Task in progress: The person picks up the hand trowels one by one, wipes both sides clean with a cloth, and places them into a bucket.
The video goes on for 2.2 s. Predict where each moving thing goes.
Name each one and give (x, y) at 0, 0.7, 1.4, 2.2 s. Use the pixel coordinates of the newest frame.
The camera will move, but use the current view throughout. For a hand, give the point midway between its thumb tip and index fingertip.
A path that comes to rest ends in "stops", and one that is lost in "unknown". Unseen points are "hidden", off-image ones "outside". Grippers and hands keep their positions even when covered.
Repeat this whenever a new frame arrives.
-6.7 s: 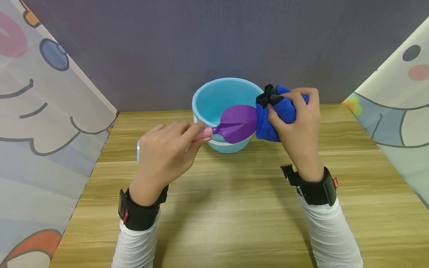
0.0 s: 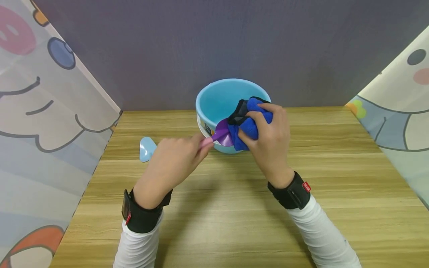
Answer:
blue cloth with black trim: (248, 123) (253, 120) (261, 116) (281, 109)
right hand: (245, 121) (251, 117) (260, 111) (282, 100)

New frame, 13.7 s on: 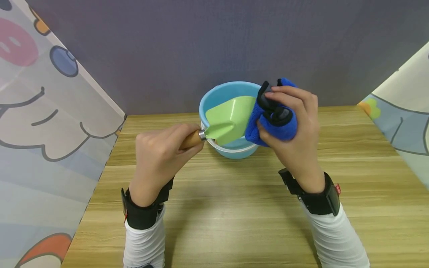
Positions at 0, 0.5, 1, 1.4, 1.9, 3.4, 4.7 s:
green trowel with wooden handle: (210, 132) (210, 132) (209, 132) (209, 132) (209, 132) (210, 124) (215, 132)
blue cloth with black trim: (272, 115) (274, 114) (275, 113) (275, 113) (274, 113) (282, 108) (242, 126)
left hand: (193, 134) (193, 133) (194, 133) (194, 133) (193, 133) (200, 137) (207, 139)
right hand: (266, 107) (268, 106) (269, 106) (270, 105) (269, 105) (278, 99) (229, 132)

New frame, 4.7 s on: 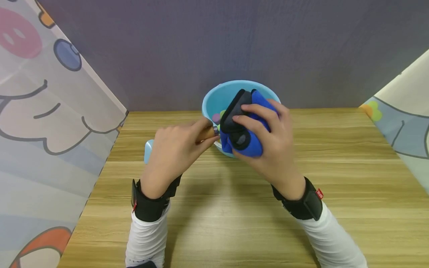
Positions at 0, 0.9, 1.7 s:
blue cloth with black trim: (246, 124) (239, 129) (238, 129)
right hand: (233, 129) (228, 137) (226, 137)

